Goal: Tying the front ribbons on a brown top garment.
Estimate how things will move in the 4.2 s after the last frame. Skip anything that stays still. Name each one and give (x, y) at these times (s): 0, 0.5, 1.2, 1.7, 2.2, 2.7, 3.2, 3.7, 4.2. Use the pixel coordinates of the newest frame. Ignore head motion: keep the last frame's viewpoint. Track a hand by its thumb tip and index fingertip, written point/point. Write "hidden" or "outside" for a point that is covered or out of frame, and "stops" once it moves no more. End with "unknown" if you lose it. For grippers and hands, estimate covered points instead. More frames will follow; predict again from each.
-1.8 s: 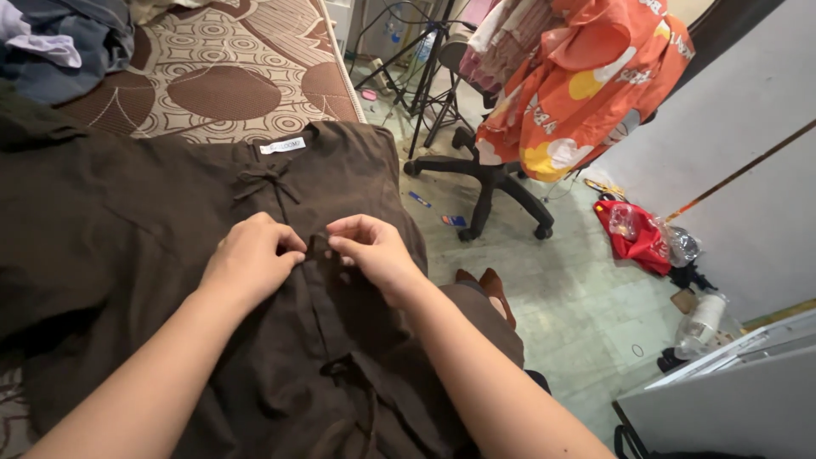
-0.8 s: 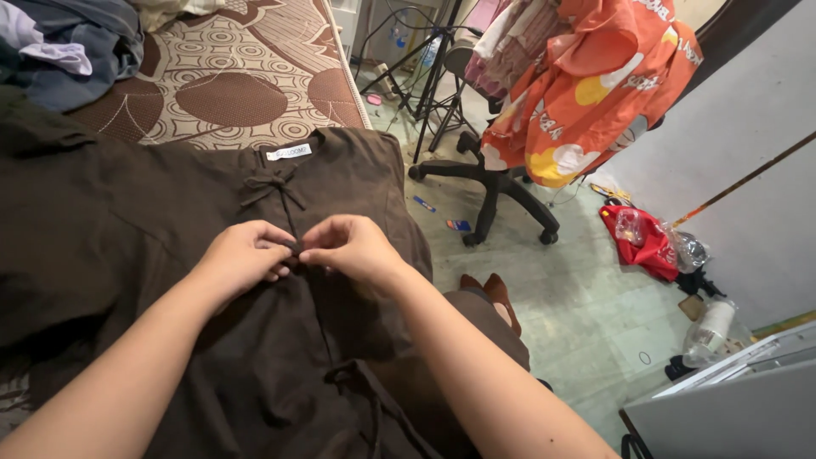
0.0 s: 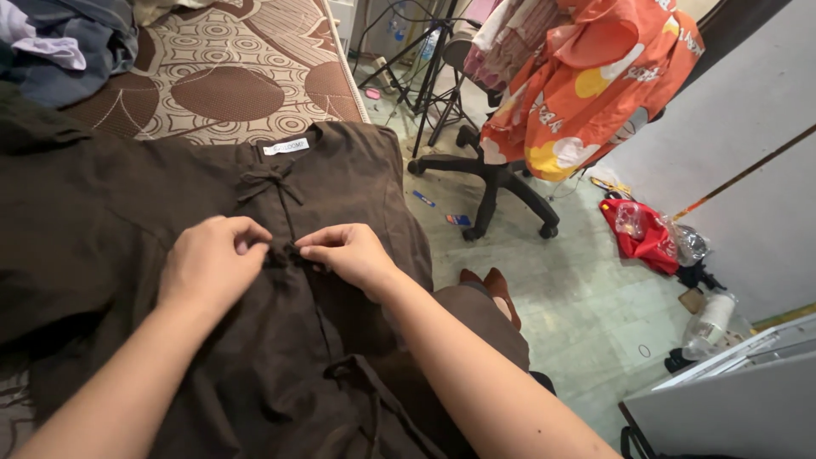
brown fabric ribbon tie: (283, 251) (293, 239) (295, 236) (298, 235) (302, 236) (314, 234) (303, 240) (305, 248) (307, 247)
left hand: (261, 252)/(266, 245) (282, 236)/(271, 211) (279, 222)/(260, 200) (292, 227)/(284, 216) (296, 251)/(296, 236) (304, 240)/(307, 238) (293, 236)/(306, 230) (296, 253)/(302, 242) (295, 252)/(302, 240)
right hand: (304, 253)/(297, 247) (305, 240)/(305, 242) (310, 239)/(304, 236) (306, 243)/(309, 228) (310, 239)/(311, 236) (314, 237)/(315, 233) (315, 247)/(311, 239) (318, 245)/(312, 236) (325, 236)/(313, 237)

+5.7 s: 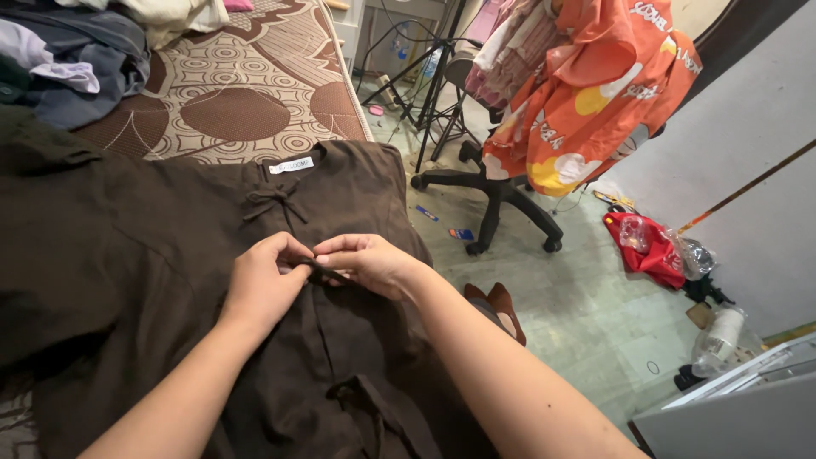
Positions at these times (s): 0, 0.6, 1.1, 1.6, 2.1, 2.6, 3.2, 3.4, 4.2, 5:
brown fabric ribbon tie: (316, 265) (320, 260) (320, 261) (318, 261) (315, 266) (313, 270) (313, 270) (310, 271) (311, 277) (306, 289)
left hand: (307, 263)/(305, 257) (311, 263)/(310, 251) (305, 265)/(302, 261) (306, 263)/(307, 261) (302, 269)/(303, 265) (286, 276)/(289, 274) (288, 274)/(295, 274) (290, 280)/(294, 276) (293, 278)/(296, 280) (313, 271)/(294, 283)
right hand: (324, 260)/(318, 252) (328, 253)/(337, 242) (335, 247)/(345, 243) (333, 258)/(325, 249) (331, 260)/(334, 252) (336, 257)/(351, 247) (345, 238)/(340, 246) (331, 261)/(339, 254) (309, 289)/(333, 281) (293, 299)/(317, 292)

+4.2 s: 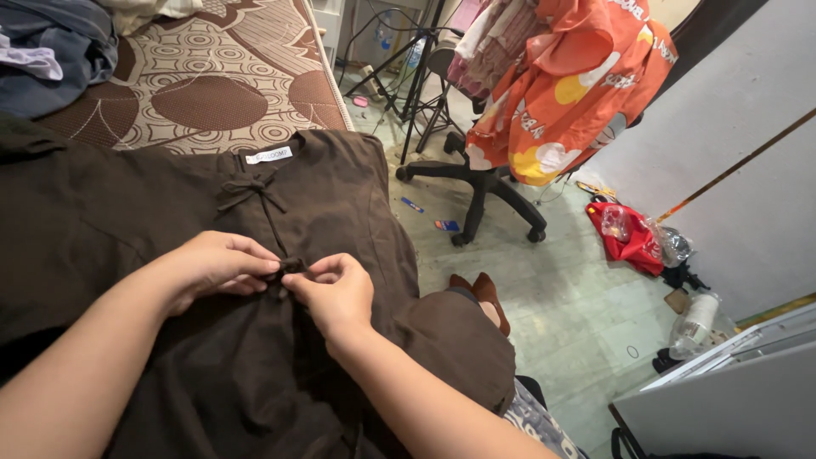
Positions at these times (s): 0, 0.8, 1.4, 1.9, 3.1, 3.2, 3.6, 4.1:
left hand: (271, 267)/(274, 269) (292, 260)/(272, 273) (290, 261)/(293, 270) (294, 246)/(286, 256) (257, 258)/(249, 249) (260, 261)/(251, 251) (288, 261)/(274, 268) (290, 272)/(289, 272)
right hand: (287, 278)/(312, 270) (269, 288)/(295, 281) (289, 282)/(290, 274) (287, 287)/(292, 284) (308, 270)/(314, 269) (316, 260)/(318, 265) (309, 248)/(308, 256) (297, 260)/(294, 254)

